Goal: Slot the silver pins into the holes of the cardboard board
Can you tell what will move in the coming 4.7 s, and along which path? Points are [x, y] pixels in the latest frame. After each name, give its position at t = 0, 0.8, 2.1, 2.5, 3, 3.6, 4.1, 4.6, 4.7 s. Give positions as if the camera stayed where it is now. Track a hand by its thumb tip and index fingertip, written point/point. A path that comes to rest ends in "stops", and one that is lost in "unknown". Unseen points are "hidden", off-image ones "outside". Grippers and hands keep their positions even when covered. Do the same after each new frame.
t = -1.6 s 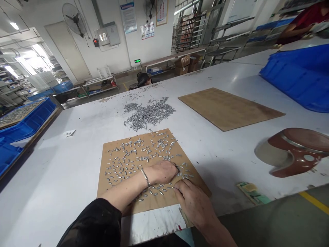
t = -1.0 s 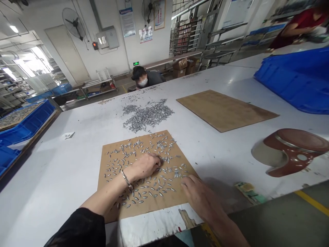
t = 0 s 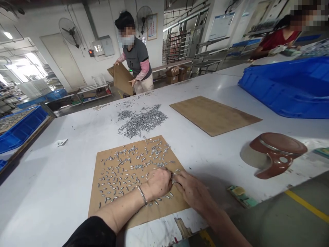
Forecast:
left hand: [170, 180]/[167, 182] [158, 170]/[162, 174] [164, 176]/[164, 178] [168, 183]/[167, 185] [165, 188]/[167, 188] [133, 185]/[136, 191] [129, 209]/[134, 210] [124, 210]/[128, 208] [124, 210]/[128, 208]
right hand: [179, 181]/[175, 185] [179, 186]/[176, 193] [178, 179]/[177, 186] [186, 188]/[183, 196] [185, 189]/[182, 193] [182, 183]/[180, 187] [180, 192]/[180, 198] [177, 176]/[177, 182] [178, 176]/[177, 181]

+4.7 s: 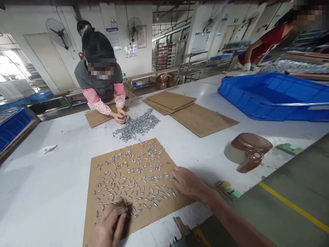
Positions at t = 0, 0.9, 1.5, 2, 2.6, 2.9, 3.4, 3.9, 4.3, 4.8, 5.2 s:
left hand: [125, 217]/[128, 214] [125, 211]/[129, 210] [127, 211]/[129, 210] [126, 214]/[128, 212] [126, 213]/[128, 211] [122, 210]/[125, 209] [121, 208]/[124, 207] [121, 208]/[124, 207] [120, 209]/[123, 207] [117, 210]/[120, 209] [116, 215]/[119, 212]
right hand: [174, 177]/[174, 182] [180, 180]/[178, 183] [184, 186]/[185, 193] [173, 180]/[173, 186] [178, 181]/[178, 188] [184, 175]/[185, 181] [184, 181]/[184, 187] unknown

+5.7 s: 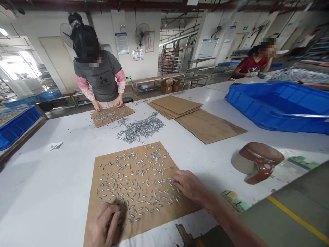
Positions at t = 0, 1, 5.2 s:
right hand: [175, 180]/[176, 187] [181, 175]/[179, 179] [180, 171]/[179, 176]

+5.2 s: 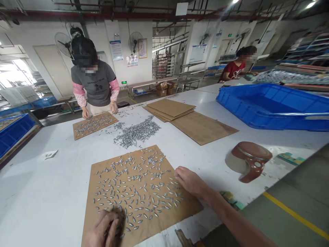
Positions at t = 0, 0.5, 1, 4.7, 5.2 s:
right hand: [178, 175]/[177, 180] [181, 177]/[178, 181] [186, 192]/[183, 195] unknown

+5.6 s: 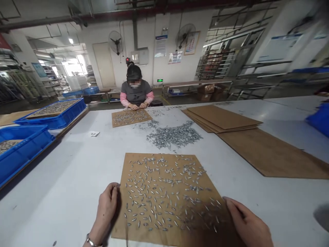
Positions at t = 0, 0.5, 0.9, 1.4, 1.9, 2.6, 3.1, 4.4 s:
brown cardboard board with silver pins: [166, 191] [159, 192] [141, 190] [133, 190] stops
left hand: [117, 186]/[119, 187] [111, 186]/[111, 188] [91, 188]/[92, 188] [82, 185]/[85, 184] [133, 191]/[138, 190] [130, 192]/[135, 190] [129, 193]/[134, 190] [125, 189]/[130, 189]

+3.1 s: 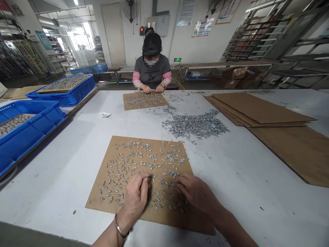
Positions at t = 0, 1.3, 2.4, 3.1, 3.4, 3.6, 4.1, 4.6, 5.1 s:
left hand: [146, 179]/[151, 177] [141, 175]/[145, 175] [134, 169]/[134, 168] [131, 167]/[132, 166] [130, 167]/[132, 166] [130, 167]/[132, 166] [130, 168]/[132, 167] stops
right hand: [177, 182]/[176, 187] [165, 179]/[165, 186] [159, 182]/[158, 188] [160, 178]/[161, 185] [165, 179]/[167, 187] [165, 177]/[167, 184] [154, 175]/[154, 182] [155, 173]/[155, 179] [168, 179]/[167, 186]

